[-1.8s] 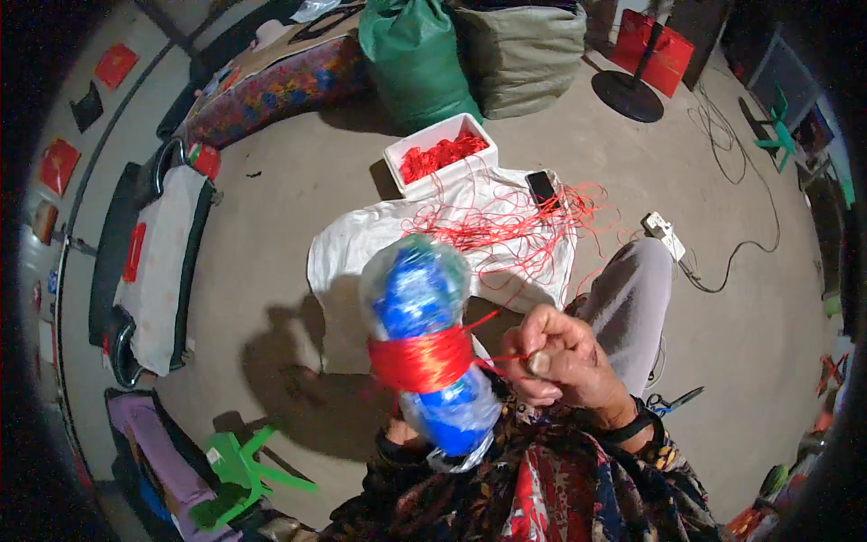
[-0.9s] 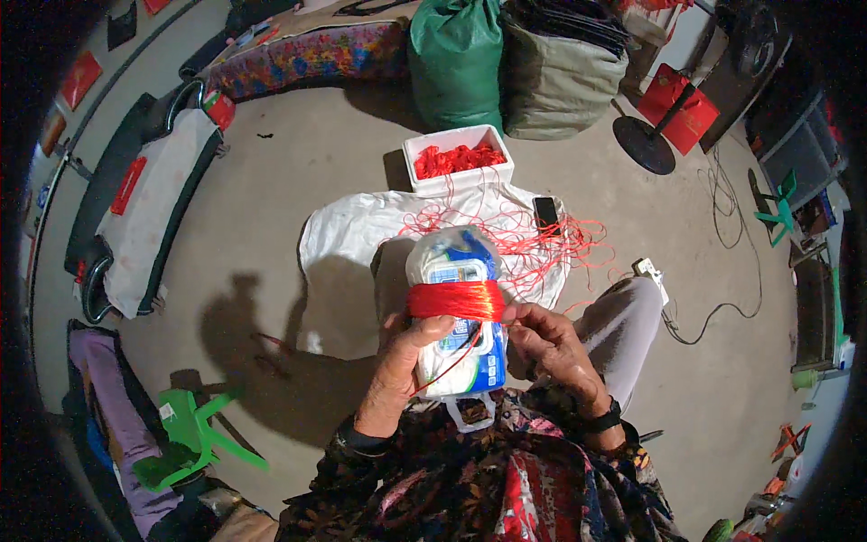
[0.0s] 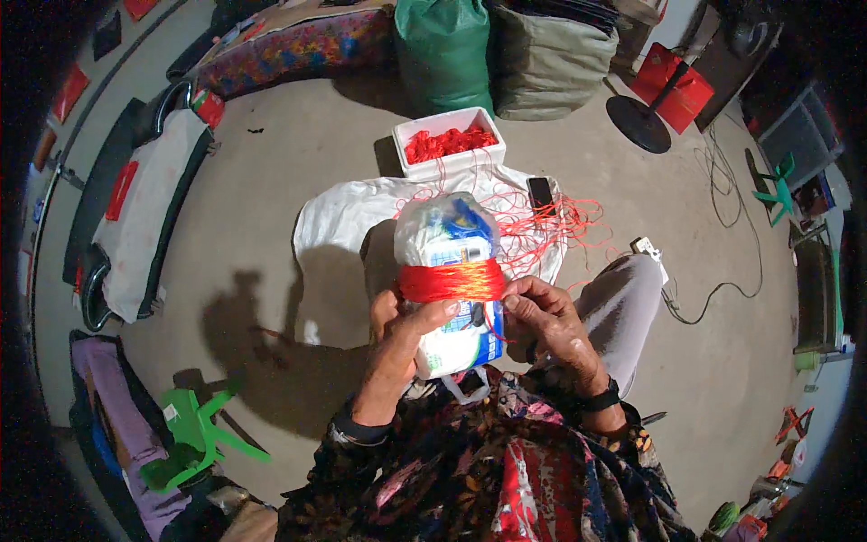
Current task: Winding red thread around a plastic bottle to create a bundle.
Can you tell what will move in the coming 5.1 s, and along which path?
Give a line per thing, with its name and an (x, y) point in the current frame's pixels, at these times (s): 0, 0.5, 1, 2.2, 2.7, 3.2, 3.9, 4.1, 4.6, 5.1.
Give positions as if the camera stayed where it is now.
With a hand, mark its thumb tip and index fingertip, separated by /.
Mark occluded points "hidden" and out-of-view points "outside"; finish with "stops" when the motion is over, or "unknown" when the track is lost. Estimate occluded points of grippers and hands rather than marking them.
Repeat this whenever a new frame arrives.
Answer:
blue and white plastic tissue pack: (450, 287) (440, 275) (408, 296) (340, 306) (400, 335) (427, 324) (419, 361) (432, 364) (432, 369) (442, 371)
coil of red thread: (451, 282) (445, 283) (406, 287) (342, 328) (396, 378) (424, 334) (422, 367) (434, 377) (437, 374) (447, 375)
left hand: (451, 304)/(443, 276) (450, 306)/(432, 273) (363, 307)/(391, 261) (319, 336)/(342, 287) (369, 330)/(392, 274) (394, 352)/(410, 308) (406, 386)/(427, 338) (421, 400)/(444, 343) (415, 396)/(443, 351) (438, 390)/(451, 364)
right hand: (513, 299)/(507, 300) (495, 331)/(508, 328) (554, 383)/(551, 387) (586, 349)/(579, 340) (463, 329)/(446, 312) (483, 318)/(464, 318) (449, 406)/(443, 308) (458, 416)/(446, 316) (460, 411)/(450, 326) (462, 409)/(460, 333)

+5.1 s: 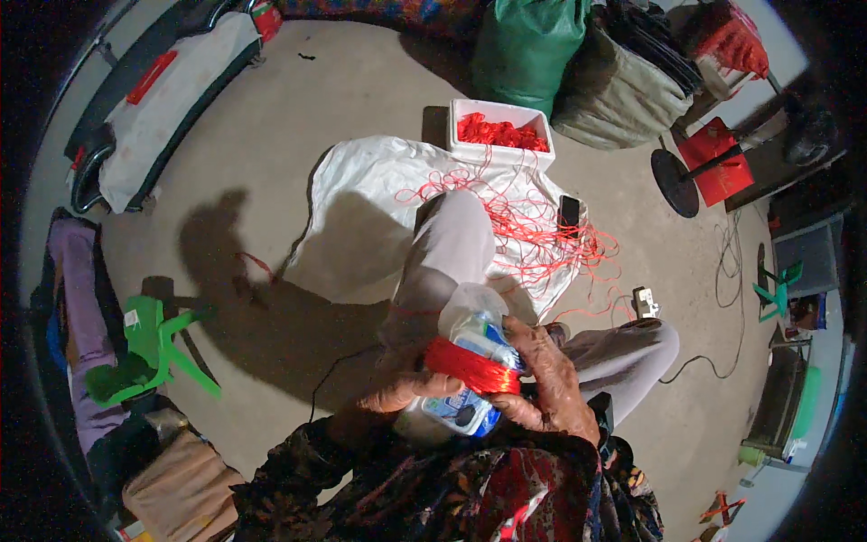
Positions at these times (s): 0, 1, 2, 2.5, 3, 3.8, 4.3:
blue and white plastic tissue pack: (469, 363) (476, 374) (457, 354) (446, 360) (452, 360) (470, 372) (432, 354)
coil of red thread: (473, 369) (487, 380) (453, 354) (439, 366) (441, 374) (454, 401) (418, 379)
left hand: (460, 381)/(469, 356) (472, 391)/(478, 360) (439, 337)/(472, 323) (429, 334)/(461, 316) (453, 334)/(479, 310) (440, 343)/(467, 313) (449, 337)/(474, 304)
right hand: (487, 408)/(505, 330) (495, 411)/(526, 331) (513, 404)/(523, 319) (514, 411)/(524, 334) (514, 425)/(544, 341) (515, 426)/(544, 377) (574, 367)/(583, 336)

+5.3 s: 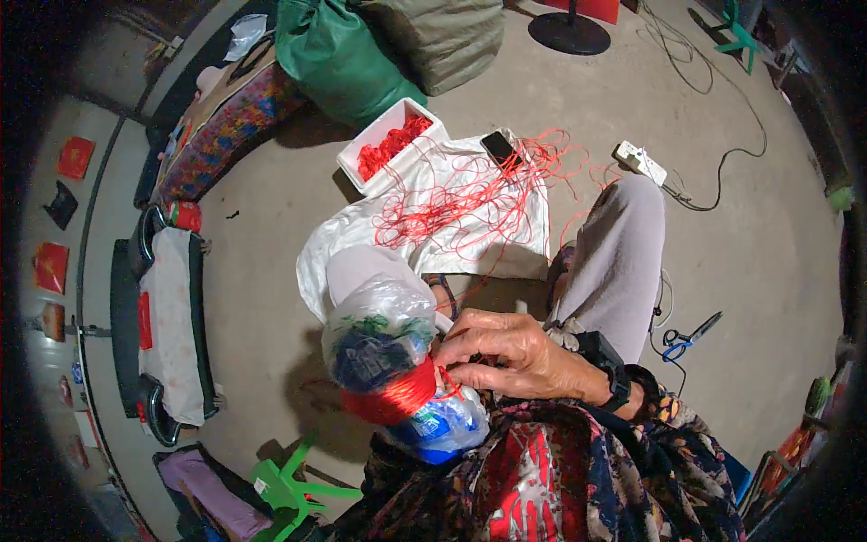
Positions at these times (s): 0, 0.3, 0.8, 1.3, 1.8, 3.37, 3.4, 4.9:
blue and white plastic tissue pack: (396, 377) (400, 377) (402, 379) (402, 376) (417, 355) (403, 373) (403, 373) (410, 363)
coil of red thread: (393, 398) (398, 398) (400, 400) (399, 395) (411, 351) (404, 395) (404, 391) (401, 372)
right hand: (457, 381)/(446, 363) (453, 382)/(448, 366) (449, 381)/(449, 367) (448, 377)/(445, 362) (448, 383)/(422, 311) (453, 408)/(428, 355) (452, 407)/(428, 354) (457, 383)/(435, 320)

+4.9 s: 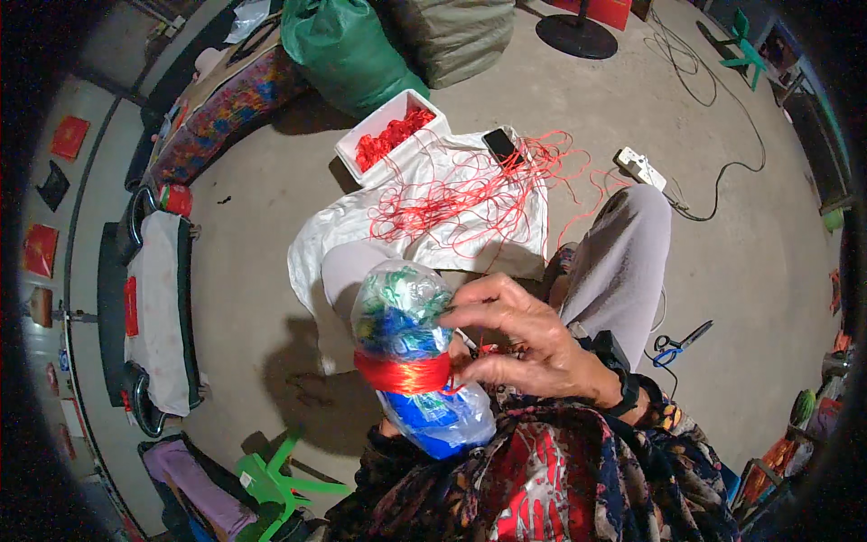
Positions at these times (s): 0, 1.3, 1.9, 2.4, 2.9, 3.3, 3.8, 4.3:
blue and white plastic tissue pack: (412, 363) (427, 369) (431, 352) (436, 368) (421, 375) (408, 382) stops
coil of red thread: (402, 373) (419, 387) (420, 350) (424, 369) (409, 373) (402, 387) (401, 376) (398, 377)
left hand: (401, 334)/(420, 298) (415, 362)/(440, 330) (399, 373)/(420, 319) (432, 402)/(434, 343) (416, 398)/(391, 321) (410, 408)/(380, 342) (415, 392)/(385, 337) (406, 390)/(375, 347)
right hand: (468, 387)/(450, 322) (459, 402)/(449, 339) (460, 370)/(449, 316) (469, 377)/(447, 334) (453, 370)/(418, 338) (441, 385)/(408, 353) (442, 383)/(414, 341) (436, 382)/(432, 340)

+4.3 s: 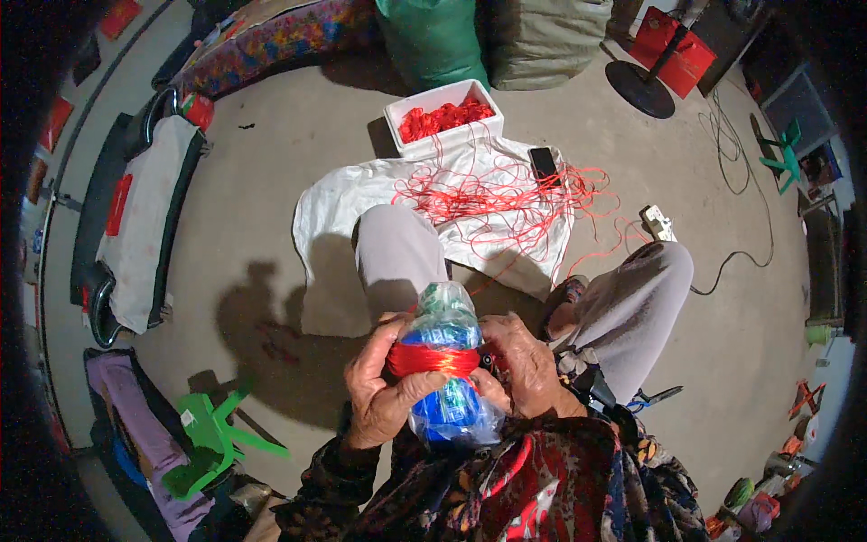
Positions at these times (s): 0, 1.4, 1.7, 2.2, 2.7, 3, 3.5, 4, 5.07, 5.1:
blue and white plastic tissue pack: (447, 369) (485, 367) (471, 372) (465, 359) (470, 358) (482, 361) (487, 366) (460, 364) (320, 325) (325, 322)
coil of red thread: (433, 360) (464, 324) (470, 317) (478, 284) (487, 290) (506, 296) (508, 291) (555, 275) (582, 248) (579, 250)
left hand: (446, 376)/(418, 323) (422, 293)/(443, 270) (447, 406)/(446, 350) (447, 365)/(467, 336) (445, 367)/(465, 343) (452, 372)/(472, 342) (456, 376)/(472, 351) (410, 382)/(447, 343) (324, 325)/(329, 320) (329, 323)/(335, 320)
right hand: (467, 374)/(479, 331) (492, 357)/(496, 329) (495, 352)/(506, 331) (506, 310)/(509, 306) (508, 327)/(511, 312) (522, 344)/(527, 321) (526, 320)/(519, 323) (582, 258)/(563, 261) (606, 229)/(594, 240) (605, 228)/(591, 240)

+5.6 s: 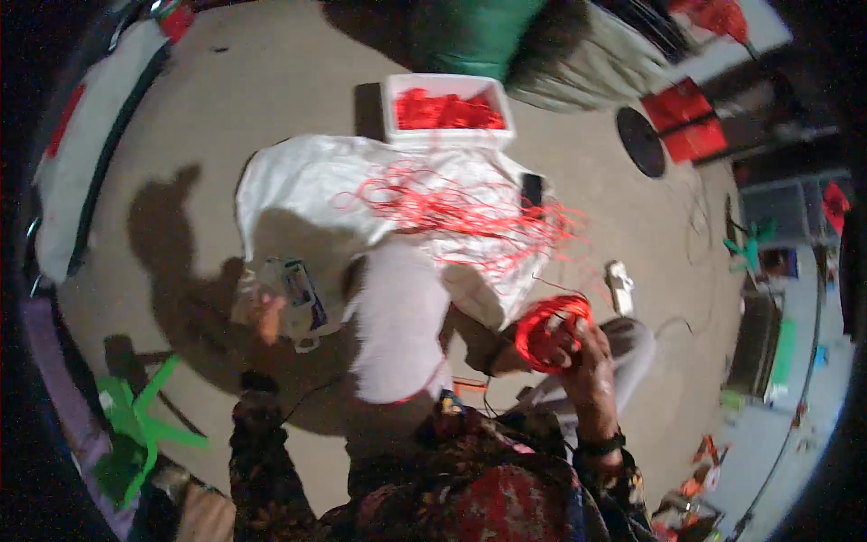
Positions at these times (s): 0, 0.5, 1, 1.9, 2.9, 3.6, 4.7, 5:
coil of red thread: (553, 333) (588, 370) (666, 384) (687, 401) (636, 421) (586, 470) (560, 443) (558, 437)
left hand: (276, 291)/(268, 282) (561, 349)/(564, 274) (535, 327)/(538, 301) (495, 388)/(498, 362) (550, 387)/(559, 381) (608, 480)/(627, 414) (538, 424)/(553, 404) (518, 421)/(540, 392)
right hand: (582, 324)/(571, 321) (622, 365)/(591, 340) (716, 365)/(690, 368) (730, 385)/(717, 392) (676, 404)/(655, 409) (606, 477)/(584, 445) (576, 474)/(569, 444) (607, 463)/(588, 422)

